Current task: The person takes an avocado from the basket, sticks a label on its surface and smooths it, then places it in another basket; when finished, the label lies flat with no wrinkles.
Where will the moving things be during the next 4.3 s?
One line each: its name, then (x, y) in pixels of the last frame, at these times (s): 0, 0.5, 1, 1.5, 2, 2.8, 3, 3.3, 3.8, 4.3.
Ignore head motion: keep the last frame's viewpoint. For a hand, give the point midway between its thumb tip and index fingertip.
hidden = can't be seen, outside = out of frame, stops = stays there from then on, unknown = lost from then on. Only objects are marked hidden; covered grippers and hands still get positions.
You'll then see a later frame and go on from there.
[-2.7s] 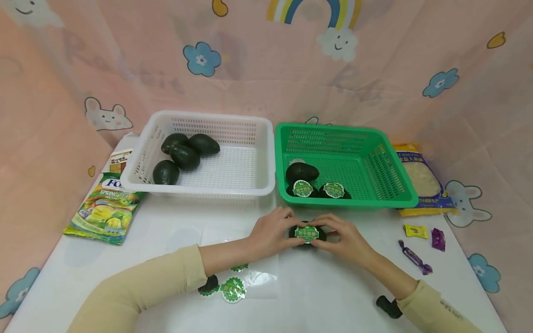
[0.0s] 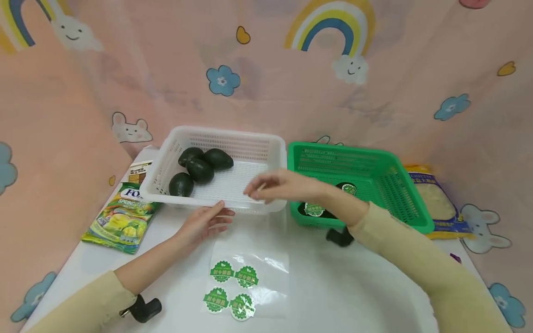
dark green avocado: (218, 159) (218, 160) (232, 161) (316, 244) (320, 257) stops
glossy white sticker backing sheet: (248, 282) (248, 282) (248, 282) (248, 282) (248, 282) (254, 274) (252, 272) (250, 270) stops
round green label: (247, 277) (247, 277) (247, 277) (247, 277) (247, 277) (251, 266) (254, 261) stops
round green label: (242, 307) (242, 307) (242, 307) (242, 307) (242, 307) (253, 295) (259, 291) (252, 294) (252, 285) (250, 285)
round green label: (217, 300) (217, 300) (217, 300) (217, 300) (217, 300) (227, 297) (231, 299) (223, 295) (224, 291) (223, 291)
left hand: (228, 207) (230, 212) (229, 211) (229, 208) (234, 213) (248, 254) (249, 248) (250, 246) stops
right hand: (252, 197) (218, 156) (228, 162) (308, 240) (314, 256) (265, 262) (259, 258) stops

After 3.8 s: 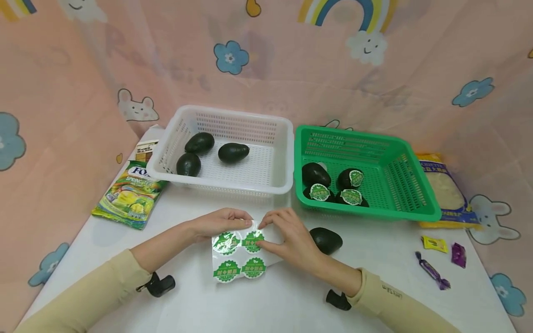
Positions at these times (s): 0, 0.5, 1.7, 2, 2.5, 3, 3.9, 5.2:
dark green avocado: (326, 240) (326, 240) (326, 240) (326, 240) (326, 240) (326, 238) (331, 169) (314, 157)
round green label: (253, 241) (253, 242) (291, 235) (315, 229) (324, 239) (322, 237) (328, 166) (313, 154)
left hand: (254, 228) (255, 227) (282, 229) (306, 232) (316, 241) (320, 239) (332, 174) (263, 208)
right hand: (260, 240) (259, 240) (297, 227) (323, 234) (336, 239) (328, 237) (340, 216) (315, 227)

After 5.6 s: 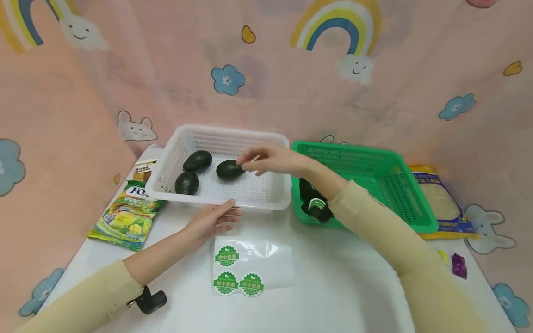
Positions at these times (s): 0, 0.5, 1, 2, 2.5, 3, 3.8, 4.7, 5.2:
dark green avocado: (231, 169) (228, 171) (299, 191) (317, 261) (317, 261) (317, 261) (317, 261) (317, 261) (322, 257)
glossy white sticker backing sheet: (252, 265) (252, 265) (252, 265) (254, 264) (249, 268) (248, 256) (239, 265) stops
round green label: (227, 256) (227, 256) (227, 256) (229, 252) (226, 248) (226, 254) (272, 242) (319, 257) (319, 256)
round green label: (252, 284) (252, 284) (252, 284) (251, 281) (250, 282) (253, 272) (221, 279) hidden hidden
round green label: (226, 283) (226, 283) (226, 283) (226, 277) (222, 278) (229, 279) (202, 266) stops
left hand: (239, 207) (238, 209) (239, 209) (232, 249) (231, 243) (231, 243) (251, 235) (314, 256) (317, 260)
right hand: (244, 169) (227, 171) (294, 196) (286, 254) (238, 247) (235, 249) (283, 238) (326, 255) (323, 259)

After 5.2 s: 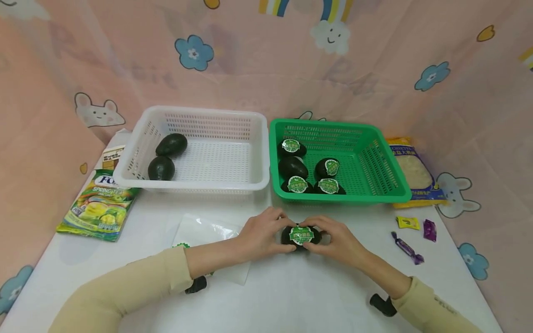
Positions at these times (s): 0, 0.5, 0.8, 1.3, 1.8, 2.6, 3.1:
dark green avocado: (301, 236) (317, 230) (361, 181) (361, 186) stops
dark green avocado: (161, 168) (161, 168) (161, 168) (161, 168) (161, 168) (161, 168) (161, 182)
round green label: (301, 235) (313, 227) (359, 178) (365, 183) stops
left hand: (298, 239) (319, 231) (361, 186) (355, 184) (229, 207) (196, 202) (196, 203)
right hand: (304, 237) (325, 204) (324, 203) (324, 206) (302, 214) (172, 155) (153, 182)

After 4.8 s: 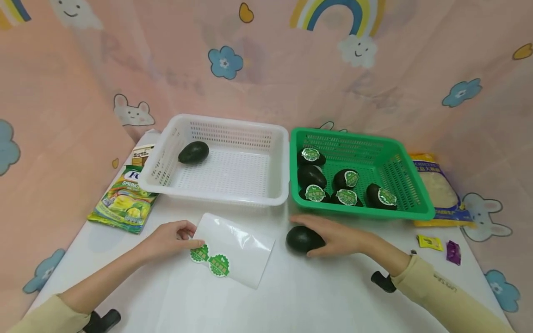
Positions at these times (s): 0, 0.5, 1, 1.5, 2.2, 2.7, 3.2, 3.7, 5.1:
dark green avocado: (305, 240) (309, 240) (309, 240) (309, 240) (309, 240) (309, 240) (309, 240) (310, 237) (335, 162)
glossy white sticker backing sheet: (233, 250) (240, 236) (239, 234) (242, 229) (236, 239) stops
round green label: (219, 265) (244, 244) (248, 239) (250, 241) (277, 233) (296, 233) (306, 241) (307, 238) (342, 164)
round green label: (199, 252) (217, 246) (222, 246) (223, 241) (215, 264) stops
left hand: (201, 239) (222, 234) (228, 229) (230, 222) (214, 234) (288, 236) (296, 244) (304, 243) (338, 157)
right hand: (300, 238) (260, 244) (254, 238) (257, 237) (284, 228) (309, 234) (319, 239) (313, 236) (329, 219)

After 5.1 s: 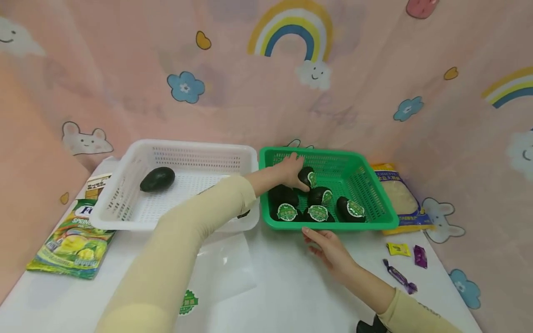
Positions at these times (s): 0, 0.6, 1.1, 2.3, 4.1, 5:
dark green avocado: (157, 179) (157, 179) (157, 179) (238, 215) (276, 252) (276, 252)
round green label: (188, 302) (188, 302) (188, 302) (188, 302) (238, 267) (275, 248)
left hand: (308, 172) (208, 236) (187, 227) (185, 227) (178, 279) (265, 253)
right hand: (303, 235) (266, 254) (174, 172) (232, 221) (244, 265) (288, 250)

